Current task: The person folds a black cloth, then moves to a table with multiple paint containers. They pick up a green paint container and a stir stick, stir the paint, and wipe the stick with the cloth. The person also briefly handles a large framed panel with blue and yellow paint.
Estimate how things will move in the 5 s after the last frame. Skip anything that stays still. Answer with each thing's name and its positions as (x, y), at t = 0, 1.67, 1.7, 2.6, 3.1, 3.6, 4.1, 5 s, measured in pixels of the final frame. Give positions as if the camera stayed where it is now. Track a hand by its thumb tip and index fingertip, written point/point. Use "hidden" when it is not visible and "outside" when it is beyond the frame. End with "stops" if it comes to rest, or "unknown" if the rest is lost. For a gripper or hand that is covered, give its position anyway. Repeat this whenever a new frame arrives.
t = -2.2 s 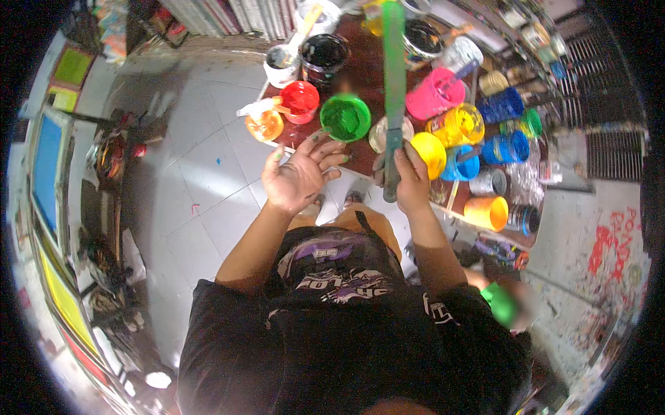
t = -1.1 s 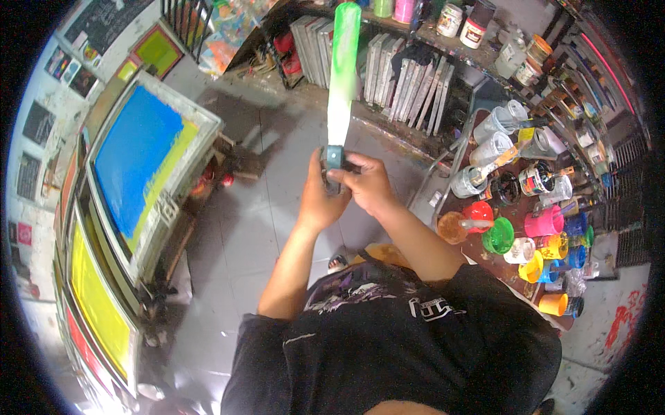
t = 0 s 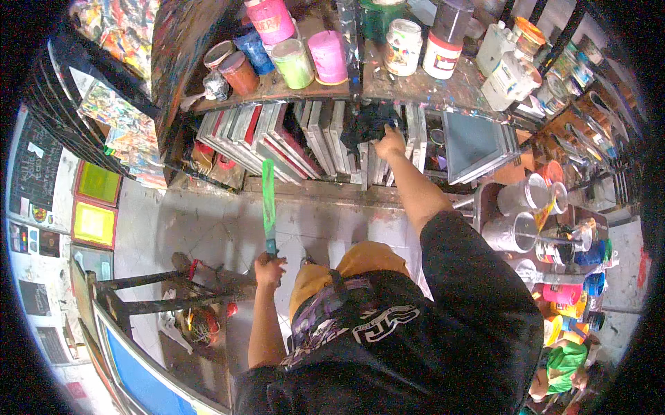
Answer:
long metal spatula with teal handle: (269, 216) (275, 137) (275, 136) (269, 159) (273, 156) (230, 163) (252, 132) (268, 97)
black cloth: (369, 122) (250, 171) (251, 170) (266, 103) (301, 57) (320, 79) (302, 100) (258, 116)
left hand: (283, 259)/(278, 255) (277, 222)/(264, 207) (277, 224)/(265, 208) (252, 241)/(241, 208) (246, 243)/(238, 208) (236, 239)/(231, 221) (256, 210)/(251, 196) (264, 205)/(244, 172)
right hand: (374, 140)/(388, 125) (261, 163)/(256, 145) (260, 166)/(256, 147) (280, 89)/(270, 81) (313, 45)/(309, 34) (348, 24)/(322, 29) (316, 82)/(312, 67) (263, 111)/(254, 109)

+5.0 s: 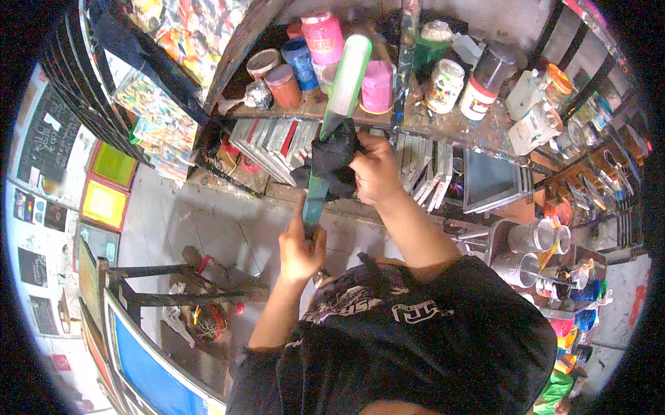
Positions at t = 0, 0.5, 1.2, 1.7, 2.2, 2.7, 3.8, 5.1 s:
long metal spatula with teal handle: (331, 130) (316, 179) (296, 160) (316, 147) (313, 154) (296, 141) (314, 177) (282, 150)
black cloth: (336, 158) (359, 118) (360, 153) (306, 185) (316, 159) (321, 172) (351, 135) (299, 191)
left hand: (318, 230)/(302, 198) (298, 257)/(283, 226) (304, 242)/(299, 224) (310, 233)/(287, 202) (312, 228)/(294, 200) (302, 216)/(285, 190) (292, 257)/(283, 225) (283, 254)/(316, 237)
right hand: (338, 152)/(328, 147) (364, 115)/(350, 104) (401, 123)/(384, 110) (315, 180)/(313, 173) (310, 159)/(309, 151) (309, 160)/(315, 150) (341, 101)/(338, 100) (294, 193)/(282, 176)

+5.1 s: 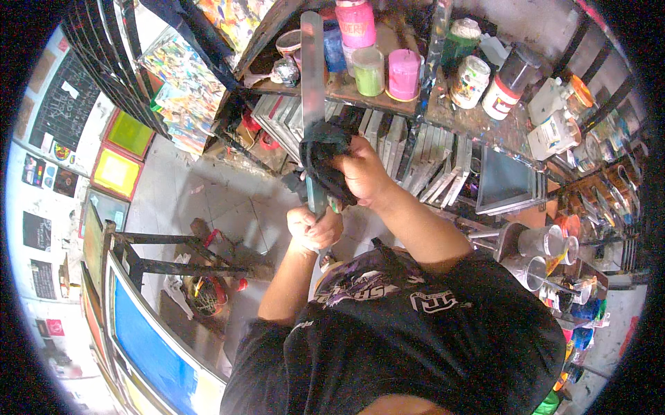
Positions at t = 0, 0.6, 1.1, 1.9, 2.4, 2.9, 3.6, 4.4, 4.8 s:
long metal spatula with teal handle: (313, 116) (312, 162) (346, 168) (289, 155) (321, 146) (346, 152) (363, 161) stops
black cloth: (325, 158) (331, 135) (390, 107) (398, 141) (387, 148) (378, 87) (411, 101) (406, 113) (408, 109)
left hand: (301, 220)/(337, 205) (294, 250)/(325, 243) (302, 262)/(333, 259) (302, 231)/(300, 226) (315, 228)/(304, 203) (325, 225)/(312, 198) (332, 234)/(328, 207) (332, 242)/(323, 212) (337, 246)/(335, 220)
right hand: (320, 159)/(309, 142) (334, 126)/(322, 116) (411, 89)/(382, 67) (407, 122)/(396, 112) (398, 124)/(392, 109) (384, 73)/(385, 53) (406, 63)/(402, 61) (389, 85)/(399, 71) (394, 73)/(400, 70)

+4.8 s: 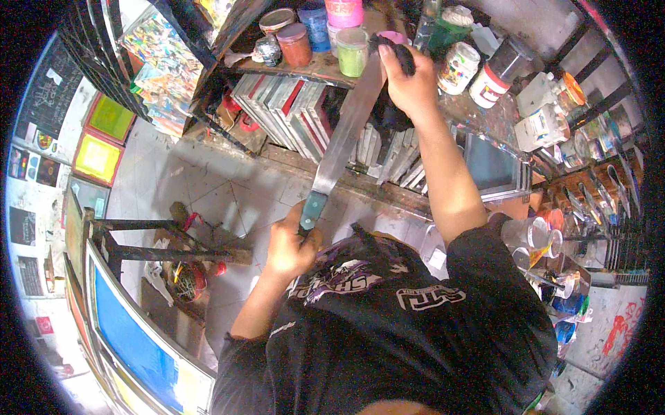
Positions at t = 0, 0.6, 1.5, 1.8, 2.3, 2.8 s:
long metal spatula with teal handle: (342, 145) (314, 132) (292, 134) (290, 136) (309, 138) (305, 137)
black cloth: (391, 88) (405, 114) (374, 133) (362, 135) (322, 135) (301, 185)
left hand: (312, 230)/(310, 203) (298, 218)/(293, 188) (288, 213)/(282, 192) (287, 215)/(279, 194) (295, 215)/(286, 189) (297, 217)/(288, 199)
right hand: (378, 51)/(384, 49) (434, 69)/(404, 71) (415, 76)/(362, 90) (388, 93)/(366, 83) (323, 112)/(323, 97) (301, 180)/(293, 169)

